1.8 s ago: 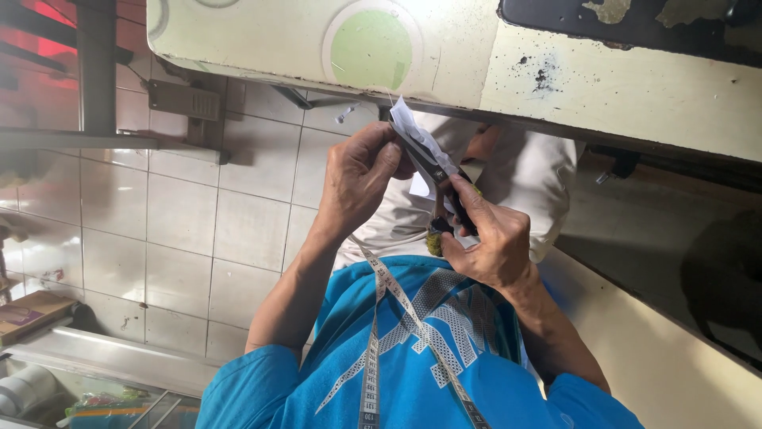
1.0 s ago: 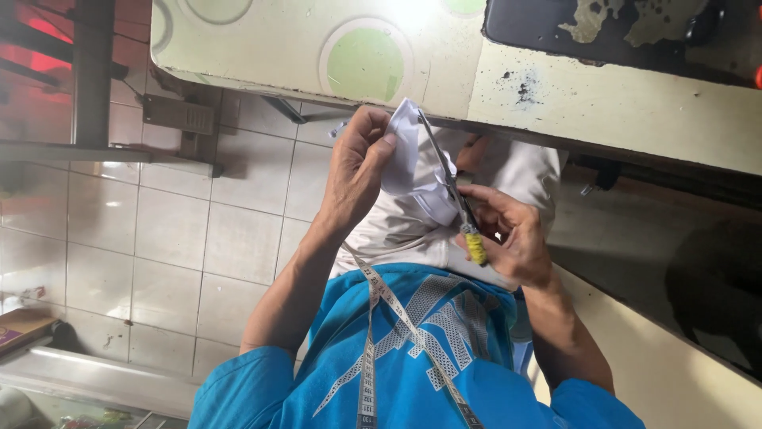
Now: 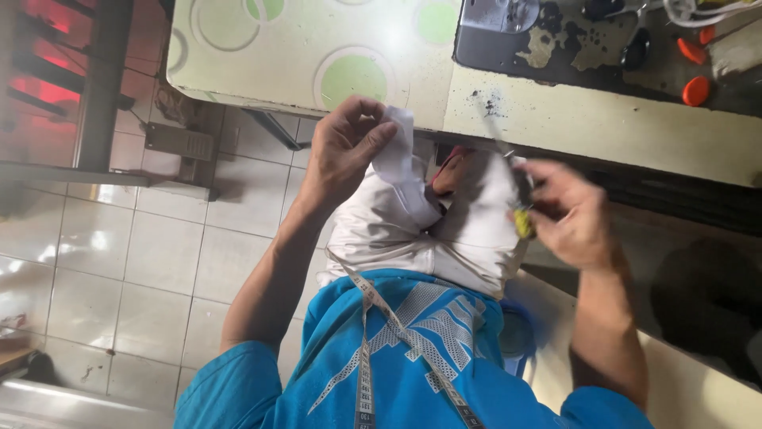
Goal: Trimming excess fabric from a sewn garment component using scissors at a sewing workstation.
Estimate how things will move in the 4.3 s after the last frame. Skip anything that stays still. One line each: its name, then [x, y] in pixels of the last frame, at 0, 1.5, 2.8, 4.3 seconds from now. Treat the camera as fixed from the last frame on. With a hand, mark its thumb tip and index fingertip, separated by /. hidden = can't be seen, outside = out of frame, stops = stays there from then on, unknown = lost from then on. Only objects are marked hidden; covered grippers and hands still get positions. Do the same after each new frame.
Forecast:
large scissors with yellow-wrapped handles: [512, 167] [597, 88] stops
long white fabric collar strip: [402, 173] [416, 91] [489, 146] [491, 104]
right hand: [513, 214]/[516, 169] [481, 254]/[482, 266] [532, 30]/[541, 5] [508, 100]/[497, 94]

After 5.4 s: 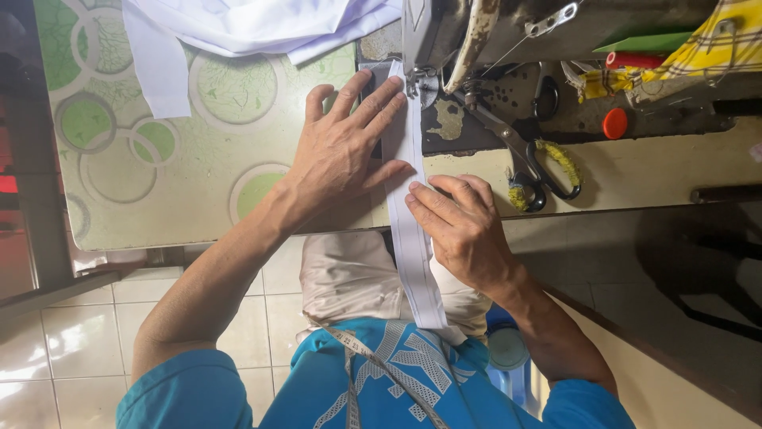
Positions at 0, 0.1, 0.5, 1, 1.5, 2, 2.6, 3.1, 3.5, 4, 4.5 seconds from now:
long white fabric collar strip: [408, 200] [408, 199] [407, 191] [413, 175] [414, 154] [413, 140] [404, 119] [404, 117] [408, 121] [408, 118] [404, 108]
left hand: [413, 163]/[401, 94] [411, 165]/[403, 97] [411, 188]/[406, 131] [411, 184]/[407, 132] [413, 193]/[408, 140] [413, 201]/[408, 145] [399, 23]/[380, 33] unknown
right hand: [429, 203]/[409, 198] [430, 204]/[409, 197] [422, 219]/[408, 211] [424, 198]/[414, 193] [431, 206]/[418, 200] [433, 211]/[417, 204] [437, 202]/[413, 197] [442, 202]/[414, 195] [431, 206]/[414, 198] [430, 211]/[416, 205] [428, 196]/[413, 189]

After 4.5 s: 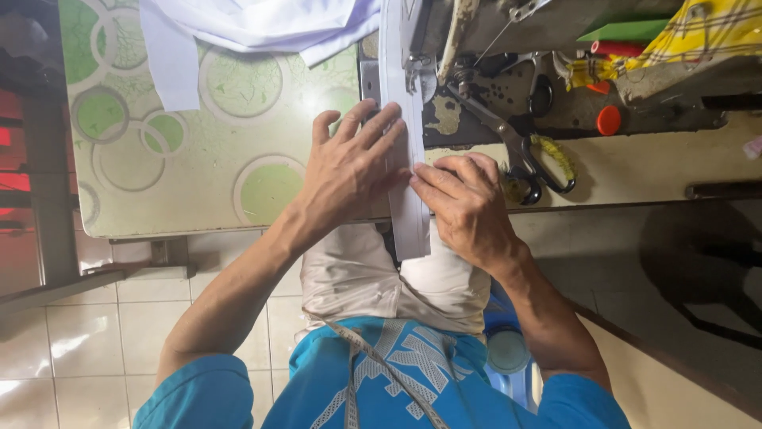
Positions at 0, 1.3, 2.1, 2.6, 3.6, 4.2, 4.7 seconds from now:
long white fabric collar strip: [405, 107] [403, 101] [399, 103] [397, 89] [398, 71] [395, 52] [391, 46]
left hand: [405, 172]/[401, 127] [409, 190]/[403, 136] [405, 185]/[400, 136] [408, 181]/[402, 133] [415, 179]/[405, 136] [405, 160]/[402, 110] [389, 170]/[407, 158]
right hand: [427, 191]/[413, 185] [434, 189]/[415, 185] [432, 183]/[409, 178] [433, 183]/[417, 181] [439, 179]/[420, 175] [438, 163]/[416, 161] [442, 154]/[417, 149]

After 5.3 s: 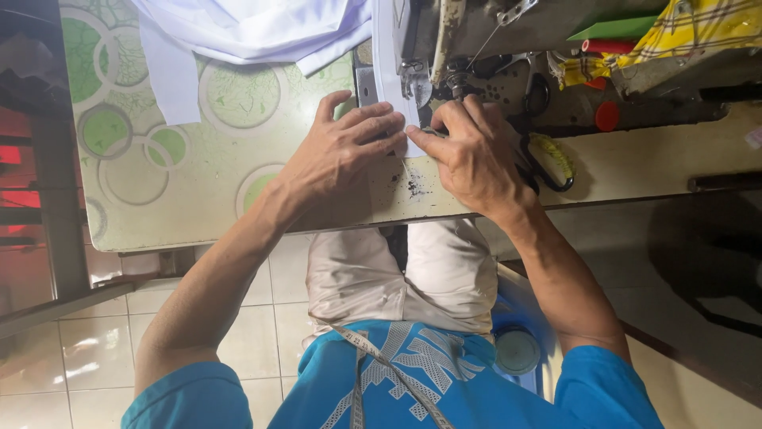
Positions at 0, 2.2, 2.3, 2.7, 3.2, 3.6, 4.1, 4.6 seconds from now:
large scissors with yellow-wrapped handles: [522, 138] [522, 138] [522, 138] [506, 146] [518, 175] [399, 259] [372, 228] [385, 236]
long white fabric collar strip: [385, 36] outside outside [176, 87] [207, 120] [218, 127] [233, 135] [239, 133]
left hand: [383, 145]/[402, 140] [386, 6]/[385, 6] outside [219, 91]/[234, 108] [269, 142]/[258, 122] [284, 139]/[274, 129] [304, 152]/[292, 141] [315, 156]/[307, 146]

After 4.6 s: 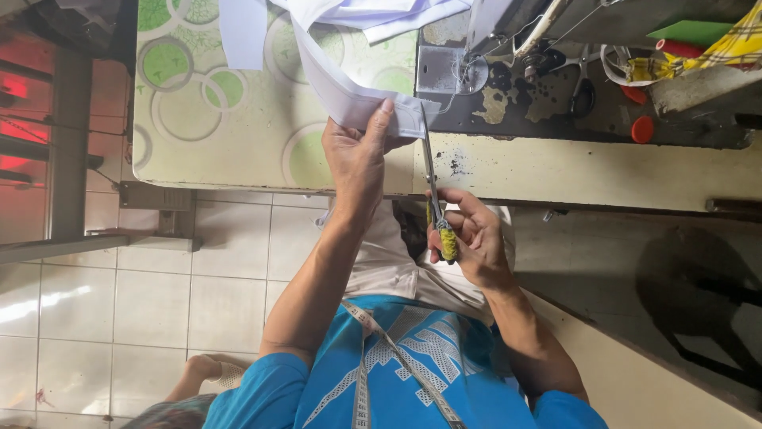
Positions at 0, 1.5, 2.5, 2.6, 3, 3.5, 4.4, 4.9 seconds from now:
large scissors with yellow-wrapped handles: [435, 197] [450, 219] [447, 226] [446, 225] [447, 229] [447, 232] [452, 264] [454, 267]
long white fabric collar strip: [321, 69] [357, 88] [369, 99] [369, 98] [373, 101] [389, 103] [407, 135] [417, 145]
left hand: [389, 104]/[379, 96] [415, 159]/[407, 145] [413, 173]/[409, 158] [412, 175]/[407, 160] [415, 180]/[409, 162] [418, 186]/[411, 166] [431, 208]/[423, 190] [442, 218]/[434, 199]
right hand: [432, 234]/[431, 196] [459, 261]/[449, 216] [450, 274]/[450, 223] [452, 277]/[450, 224] [452, 281]/[449, 231] [448, 281]/[450, 233] [456, 312]/[450, 270] [456, 311]/[458, 274]

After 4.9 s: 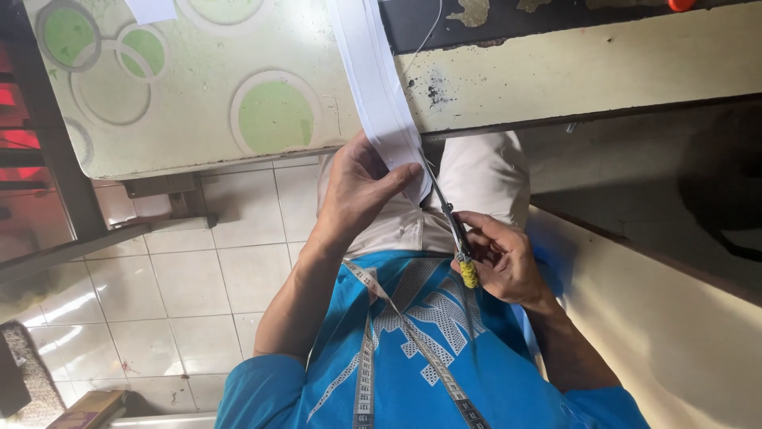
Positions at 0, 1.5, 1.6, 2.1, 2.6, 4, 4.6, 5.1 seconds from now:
large scissors with yellow-wrapped handles: [450, 216] [452, 229] stops
long white fabric collar strip: [375, 81] [401, 110] [400, 110] [408, 110] [405, 131] [406, 147] [413, 150] [417, 150]
left hand: [420, 167]/[410, 144] [435, 182]/[431, 191] [438, 185]/[433, 194] [442, 181]/[435, 186] [436, 184]/[431, 188] [431, 180]/[430, 183] [431, 162]/[425, 162] [439, 175]/[436, 179]
right hand: [457, 264]/[455, 223] [442, 270]/[448, 222] [444, 271]/[449, 223] [445, 271]/[454, 226] [441, 271]/[451, 224] [455, 276]/[455, 232] [459, 275]/[457, 235] [453, 271]/[454, 228]

